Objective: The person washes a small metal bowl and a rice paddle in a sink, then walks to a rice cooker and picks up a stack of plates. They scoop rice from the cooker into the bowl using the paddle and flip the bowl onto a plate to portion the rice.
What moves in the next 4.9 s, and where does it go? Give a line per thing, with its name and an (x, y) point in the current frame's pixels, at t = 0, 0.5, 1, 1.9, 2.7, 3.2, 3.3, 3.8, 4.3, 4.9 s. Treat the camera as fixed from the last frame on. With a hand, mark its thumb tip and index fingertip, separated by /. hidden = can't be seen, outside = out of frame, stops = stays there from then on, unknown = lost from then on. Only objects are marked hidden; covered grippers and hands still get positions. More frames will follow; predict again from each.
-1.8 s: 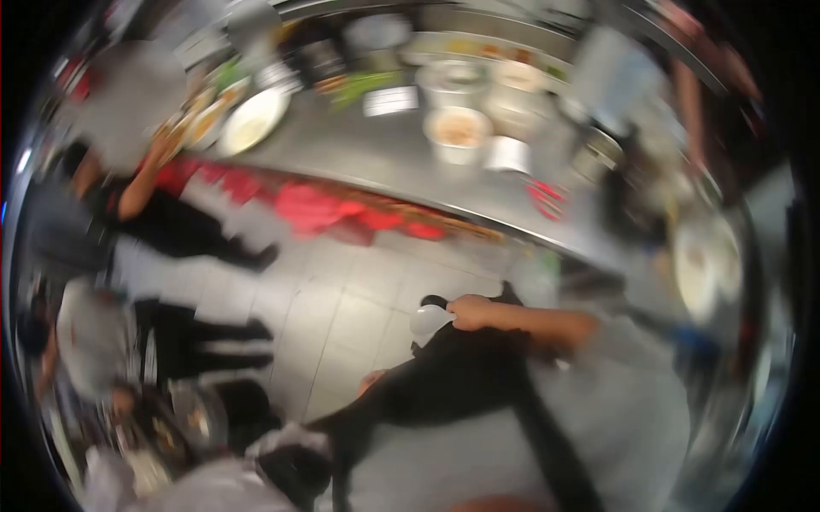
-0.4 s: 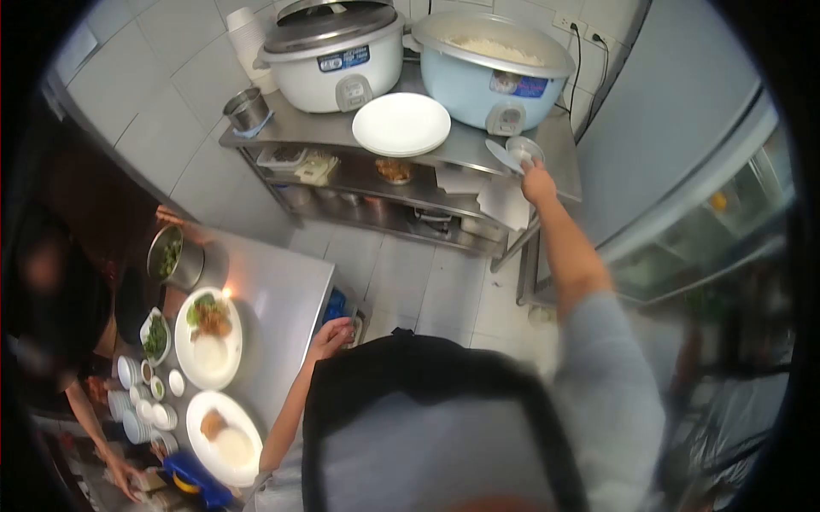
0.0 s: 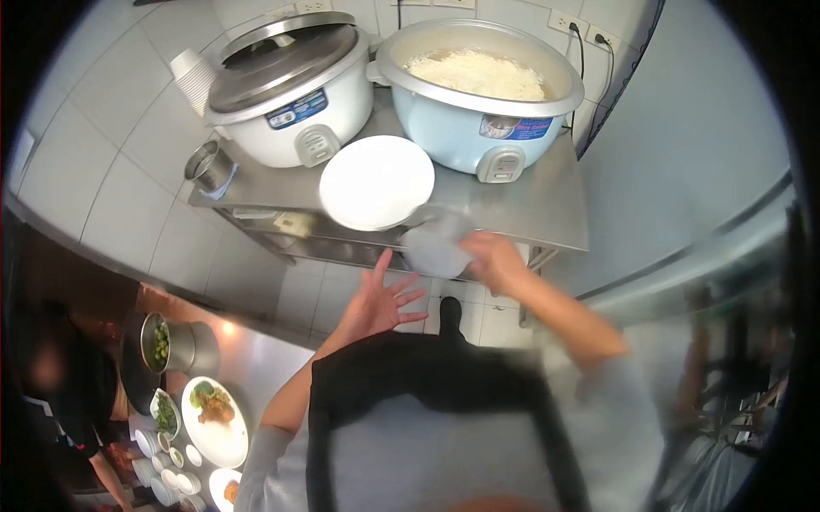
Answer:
white plastic rice paddle: (442, 256) (471, 19) (454, 47) hidden outside (439, 19) (457, 14) (460, 31) (478, 57) (448, 15)
small metal bowl: (439, 228) (375, 69) (389, 27) (390, 26) (434, 19) (428, 26) (425, 25) (401, 28) (406, 26) (416, 32)
left hand: (366, 269)/(404, 259) (333, 63)/(362, 57) (362, 23)/(376, 18) (376, 19)/(372, 15) (398, 9)/(432, 7) (401, 6)/(427, 13) (397, 7)/(423, 11) (380, 11)/(398, 11) (388, 12)/(387, 8) (388, 15)/(420, 18)
right hand: (470, 263)/(458, 247) (491, 28)/(491, 27) (465, 39)/(454, 38) (459, 84)/(450, 88) outside (455, 24)/(445, 19) (469, 15)/(460, 14) (469, 33)/(463, 24) (459, 93)/(449, 97) (472, 20)/(460, 4)

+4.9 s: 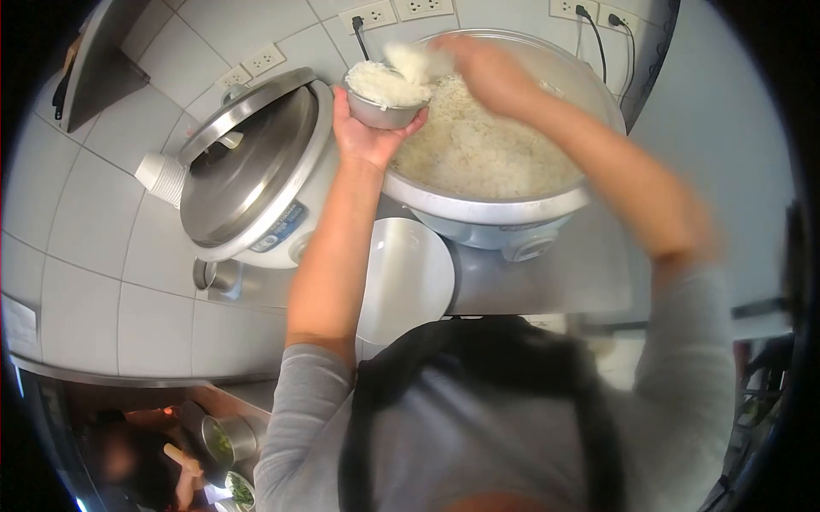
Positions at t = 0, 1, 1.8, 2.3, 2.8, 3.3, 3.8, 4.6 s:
white plastic rice paddle: (423, 61) (425, 50) (416, 99) (419, 92) (430, 87) (421, 101) (426, 104) (417, 91)
small metal bowl: (386, 99) (386, 97) (392, 101) (401, 98) (405, 101) (397, 101) (392, 93) (399, 104)
left hand: (337, 87)/(384, 72) (346, 89)/(392, 66) (347, 86)/(392, 73) (354, 83)/(405, 73) (357, 79)/(405, 73) (365, 86)/(385, 72) (355, 86)/(362, 60) (356, 93)/(403, 81)
right hand: (460, 61)/(435, 38) (456, 62)/(426, 36) (439, 113)/(428, 113) (447, 115)/(430, 98) (462, 103)/(453, 105) (434, 108)/(428, 103) (428, 104)/(421, 104) (440, 110)/(432, 103)

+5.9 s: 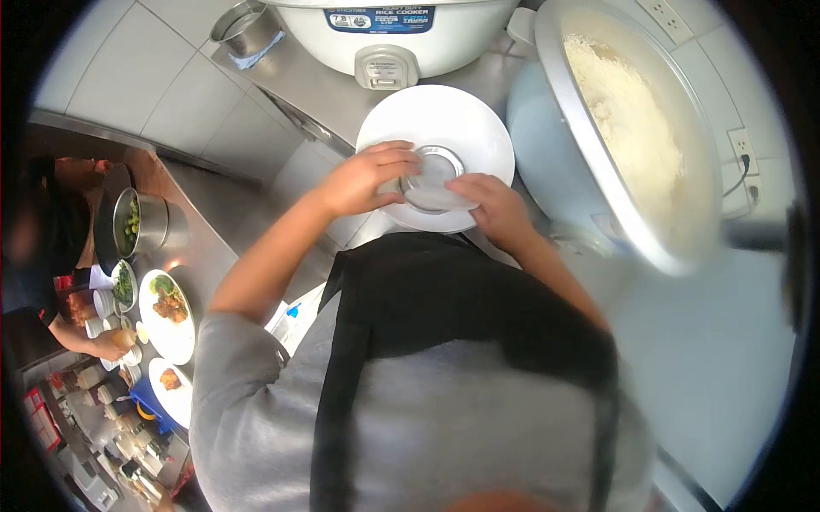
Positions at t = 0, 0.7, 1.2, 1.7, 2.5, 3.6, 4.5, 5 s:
white plastic rice paddle: (442, 196) (507, 193) (516, 195) (549, 271) (603, 376) hidden hidden hidden
small metal bowl: (432, 177) (433, 177) (426, 179) (448, 239) (585, 324) (590, 315) stops
white round plate: (434, 154) (436, 159) (441, 170) (448, 217) (595, 311) stops
left hand: (398, 200)/(415, 172) (366, 146)/(364, 121) (362, 136)/(371, 122) (327, 134)/(347, 127) (305, 134)/(314, 123) (244, 22)/(256, 13) (228, 3)/outside (214, 19)/outside
right hand: (470, 206)/(453, 187) (480, 205)/(510, 193) (471, 216)/(495, 215) (492, 285)/(508, 262) (581, 363)/(590, 356) (626, 403)/(633, 407) (662, 392)/(665, 392) (690, 339)/(688, 341)

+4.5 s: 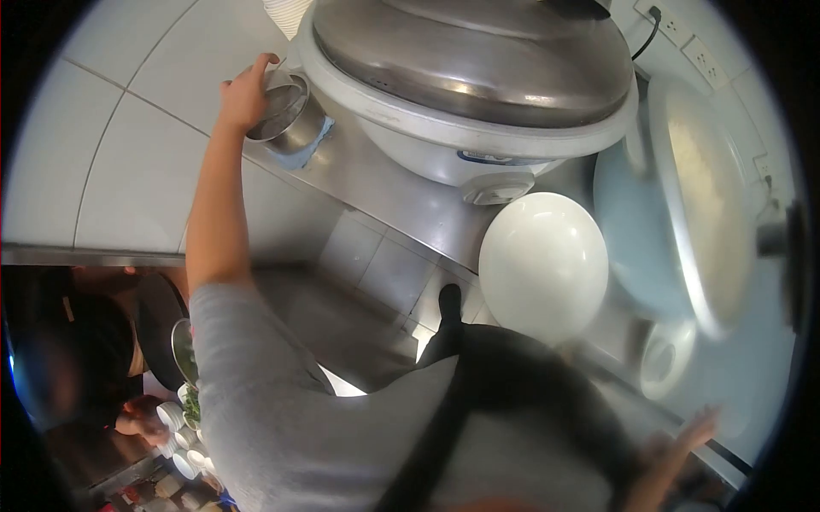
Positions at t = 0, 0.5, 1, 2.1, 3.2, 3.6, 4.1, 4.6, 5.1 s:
white plastic rice paddle: hidden hidden (783, 317) (721, 181) (756, 216) hidden (758, 194) (755, 212) (714, 257)
small metal bowl: (277, 100) (268, 100) (249, 105) (733, 168) (727, 169) (746, 172) (747, 185) (734, 168) (732, 176)
left hand: (260, 89)/(273, 62) (250, 115)/(260, 75) (242, 132)/(246, 94) (749, 159)/(730, 128) (742, 153)/(727, 138) (738, 141)/(749, 148) (750, 149)/(756, 165) (743, 138)/(738, 141) (748, 150)/(737, 138)
right hand: (717, 408)/(719, 405) (736, 371)/(734, 372) (768, 338)/(764, 332) (732, 186)/(722, 176) (760, 237)/(750, 217) unknown

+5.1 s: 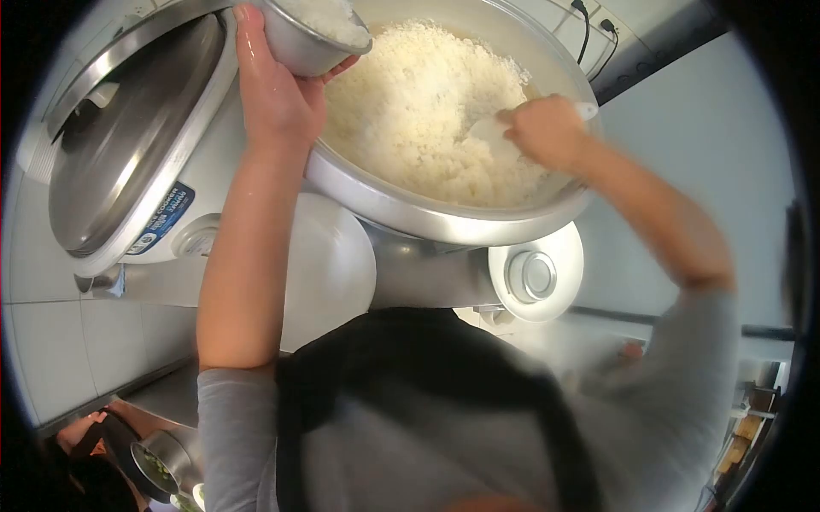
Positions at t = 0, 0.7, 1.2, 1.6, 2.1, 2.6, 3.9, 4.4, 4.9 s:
white plastic rice paddle: (500, 129) (420, 121) (481, 8) outside (414, 18) (421, 26) (497, 12) (471, 25) (417, 10)
small metal bowl: (315, 33) (305, 32) (380, 3) (373, 11) (379, 25) (383, 31) outside (388, 7) (363, 20)
left hand: outside (224, 7)/outside outside outside outside outside outside outside outside
right hand: (520, 135)/(508, 122) (431, 139)/(425, 118) (493, 50)/outside outside (447, 42)/(421, 30) (449, 49)/(425, 42) (503, 26)/(480, 11) (498, 37)/(475, 30) (468, 51)/(441, 31)

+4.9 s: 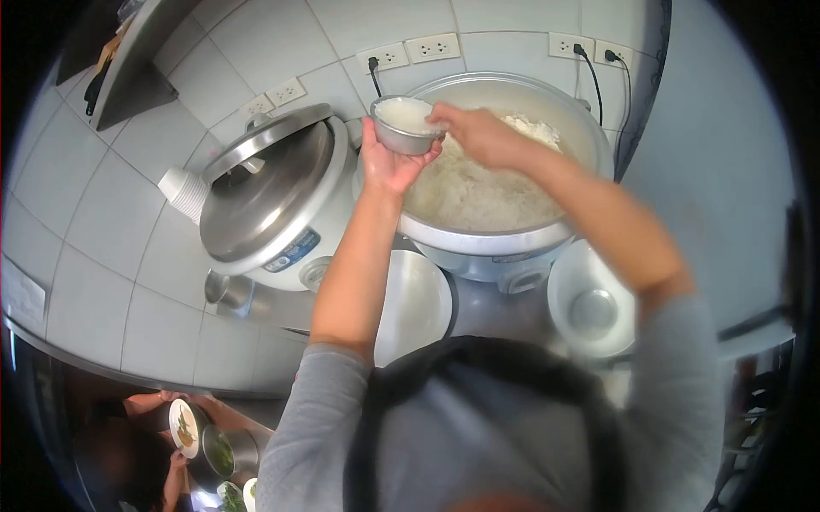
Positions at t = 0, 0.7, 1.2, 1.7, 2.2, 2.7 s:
white plastic rice paddle: (416, 118) (448, 112) (426, 151) (257, 296) hidden hidden
small metal bowl: (406, 125) (389, 125) (400, 312) (391, 315) stops
left hand: (366, 119)/(411, 105) (336, 128)/(384, 104) (418, 323)/(398, 291) (259, 294)/(275, 274) (205, 293)/(204, 291) (223, 311)/(215, 307)
right hand: (448, 131)/(436, 125) (461, 111)/(447, 104) (423, 145)/(404, 135) (294, 293)/(275, 276) (296, 155)/(284, 142) (558, 5)/(563, 7)

